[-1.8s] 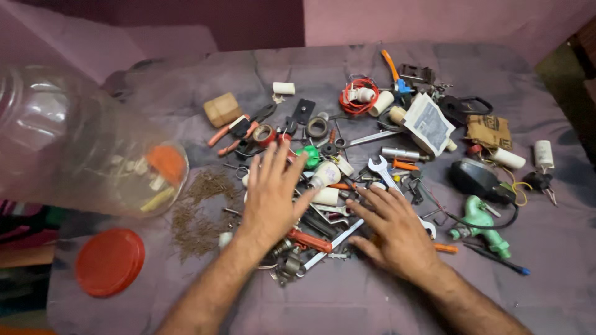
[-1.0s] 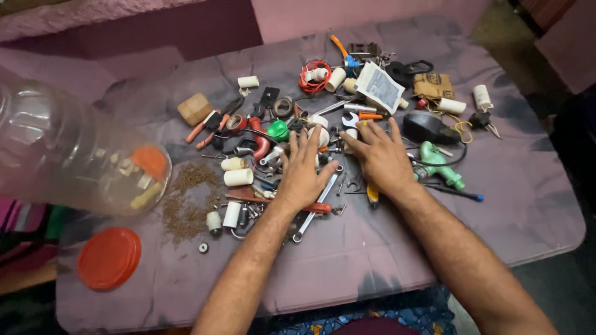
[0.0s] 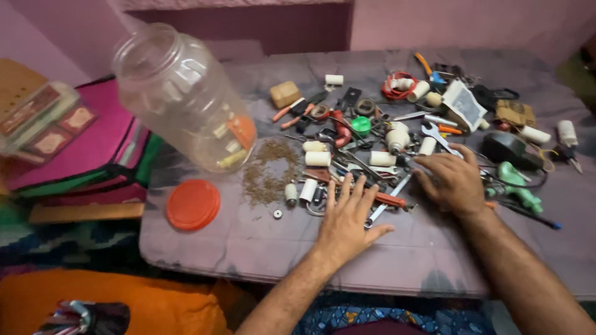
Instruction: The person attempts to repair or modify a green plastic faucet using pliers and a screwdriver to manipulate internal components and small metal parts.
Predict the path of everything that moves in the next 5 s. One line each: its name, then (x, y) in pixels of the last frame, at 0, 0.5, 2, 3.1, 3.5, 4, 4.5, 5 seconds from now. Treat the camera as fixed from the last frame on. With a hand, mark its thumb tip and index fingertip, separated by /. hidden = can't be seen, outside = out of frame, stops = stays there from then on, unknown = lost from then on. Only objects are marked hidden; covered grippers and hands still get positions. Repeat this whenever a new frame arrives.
white three-pin plug: (398, 128) (398, 128) (398, 128) (410, 107) (371, 79) (351, 111) (410, 202) (567, 197)
long red screwdriver: (380, 197) (380, 197) (389, 178) (386, 179) (396, 177) (419, 187) (364, 177) (364, 177)
left hand: (393, 230)/(374, 185) (382, 213)/(376, 187) (385, 174)/(372, 145) (397, 109)/(394, 105) (347, 88)/(352, 89) (319, 110)/(319, 116) (385, 198)/(380, 193) (418, 215)/(416, 188)
right hand: (416, 172)/(416, 159) (399, 186)/(400, 168) (423, 174)/(425, 163) (423, 174)/(425, 158) (436, 185)/(440, 166) (458, 198)/(463, 183) (414, 216)/(412, 186) (561, 194)/(593, 185)

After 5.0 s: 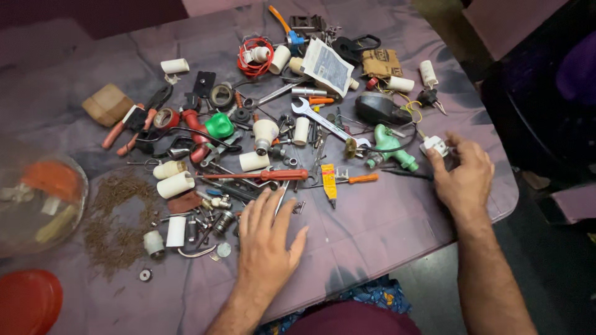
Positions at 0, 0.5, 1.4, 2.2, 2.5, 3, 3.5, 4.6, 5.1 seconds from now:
green plastic faucet: (389, 147) (388, 152) (268, 157) (162, 167) (162, 164) (167, 163) (182, 165) (184, 165) (132, 174)
white printed spout pouch: (328, 67) (328, 67) (328, 67) (328, 67) (328, 67) (328, 67) (322, 75) (314, 156) (291, 152)
long red screwdriver: (261, 175) (261, 175) (261, 175) (261, 175) (261, 175) (291, 166) (284, 167) stops
left hand: (304, 230)/(292, 202) (312, 222)/(304, 196) (267, 169)/(259, 149) (144, 161)/(150, 156) (141, 159)/(158, 157) (145, 159)/(164, 158) (165, 159)/(177, 156) (151, 163)/(178, 151) (86, 180)/(129, 160)
right hand: (428, 149)/(451, 133) (393, 164)/(404, 154) (332, 173)/(327, 160) (249, 145)/(243, 133) (246, 192)/(238, 170) (300, 176)/(298, 165) (320, 110)/(323, 87) (307, 135)/(299, 96) (277, 136)/(263, 99)

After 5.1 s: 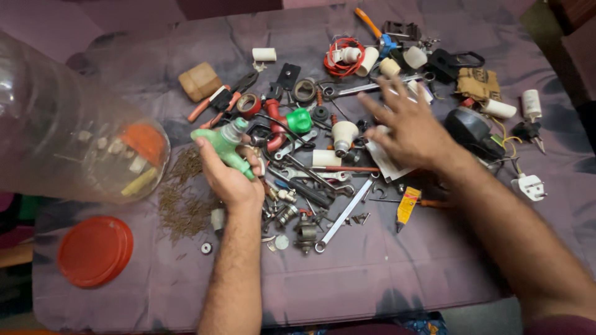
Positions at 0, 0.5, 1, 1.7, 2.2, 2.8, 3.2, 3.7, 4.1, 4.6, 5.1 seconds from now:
green plastic faucet: (226, 144) (213, 147) (229, 141) (246, 145) (231, 146) (171, 150) (179, 152) (202, 153) (214, 150) (250, 148) (278, 154)
orange-red handled pliers: (223, 99) (223, 99) (223, 99) (223, 99) (223, 99) (223, 99) (223, 99) (225, 99) (236, 87) (423, 87) (340, 203)
white printed spout pouch: (391, 156) (391, 156) (391, 156) (432, 144) (442, 150) (430, 148) (426, 152) stops
white light bulb: (344, 136) (369, 112) (394, 110) stops
left hand: (195, 141)/(230, 131) (178, 146)/(216, 130) (187, 140)/(233, 122) (208, 144)/(258, 134) (198, 141)/(241, 132) (131, 156)/(171, 133) (145, 157)/(180, 137) (171, 154)/(199, 133) (185, 148)/(215, 136) (242, 140)/(254, 134) (284, 156)/(286, 139)
right hand: (367, 135)/(361, 95) (373, 138)/(363, 122) outside/(544, 48) (400, 222)/(397, 153) (421, 191)/(409, 160) (409, 194)/(402, 152) (324, 205)/(309, 171) (250, 92)/(240, 83) (264, 82)/(260, 66) (465, 59)/(446, 43) (331, 200)/(324, 172)

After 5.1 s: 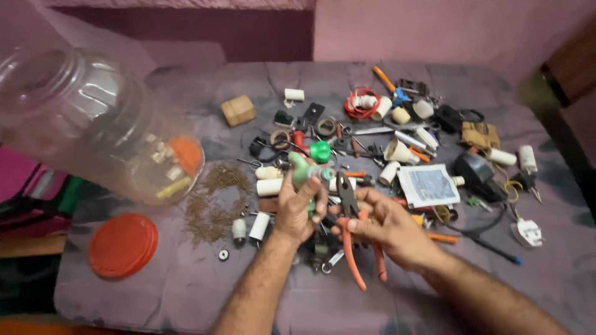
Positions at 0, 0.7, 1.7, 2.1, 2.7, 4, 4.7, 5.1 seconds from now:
green plastic faucet: (305, 175) (302, 169) (322, 185) (324, 185) (329, 186) (337, 189) (337, 186) (370, 163)
orange-red handled pliers: (357, 223) (363, 211) (378, 186) (377, 187) (382, 189) (382, 187) (384, 189) (404, 178)
left hand: (312, 176)/(313, 163) (319, 179)/(308, 161) (307, 173)/(326, 174) (310, 174)/(330, 179) (317, 176)/(336, 178) (329, 188)/(342, 181) (327, 183)/(345, 180) (365, 199)/(364, 168)
right hand: (349, 219)/(343, 196) (371, 219)/(358, 233) (377, 206)/(364, 179) (382, 209)/(372, 189) (382, 207)/(383, 167) (391, 203)/(379, 183) (384, 203)/(384, 167) (386, 200)/(386, 173)

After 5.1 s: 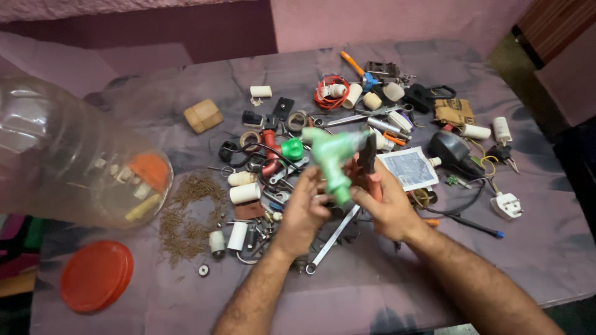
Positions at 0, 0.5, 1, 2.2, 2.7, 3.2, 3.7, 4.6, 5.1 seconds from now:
green plastic faucet: (333, 158) (331, 175) (349, 206) (366, 191) (355, 187) (349, 155) (321, 175) (304, 175) (297, 174)
orange-red handled pliers: (370, 169) (373, 182) (384, 199) (395, 180) (387, 181) (377, 161) (363, 172) (371, 183) (349, 195)
left hand: (329, 198)/(329, 164) (390, 217)/(373, 184) (377, 184)/(374, 188) (386, 185)/(378, 173) (379, 194)/(373, 175) (381, 201)/(359, 161) (334, 170)/(334, 149) (315, 171)/(318, 156) (315, 166)/(307, 155)
right hand: (354, 194)/(351, 166) (357, 194)/(352, 162) (349, 204)/(356, 183) (360, 175)/(351, 170) (349, 187)/(345, 162) (356, 186)/(343, 171) (361, 187)/(350, 169) (369, 190)/(348, 193) (344, 239)/(343, 180)

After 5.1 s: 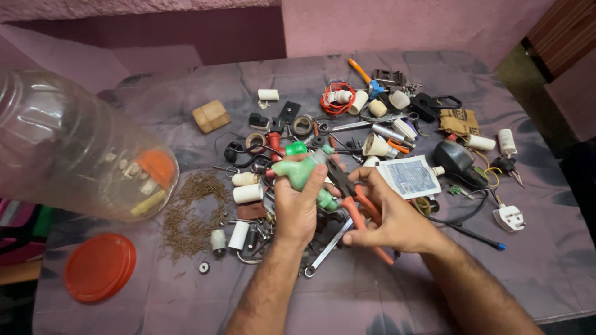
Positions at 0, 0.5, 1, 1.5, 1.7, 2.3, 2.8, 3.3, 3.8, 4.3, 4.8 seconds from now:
green plastic faucet: (303, 175) (299, 175) (313, 176) (319, 185) (319, 187) (321, 193) (325, 201) (328, 201) (331, 199) (329, 202) (329, 203)
orange-red handled pliers: (354, 198) (372, 181) (379, 179) (375, 178) (376, 178) (381, 180) (388, 182) stops
left hand: (321, 168)/(313, 157) (312, 166)/(309, 157) (329, 175)/(323, 161) (336, 194)/(334, 171) (335, 197)/(334, 174) (338, 209)/(334, 183) (343, 219)/(338, 189) (349, 218)/(341, 190) (352, 213)/(347, 188) (353, 216)/(342, 190) (350, 219)/(339, 194)
right hand: (347, 242)/(348, 183) (367, 185)/(361, 196) (369, 207)/(354, 164) (380, 197)/(360, 167) (382, 198)/(364, 170) (380, 197)/(359, 162) (392, 202)/(383, 177) (392, 197)/(371, 164) (391, 198)/(388, 178) (396, 193)/(382, 167) (405, 183)/(375, 157)

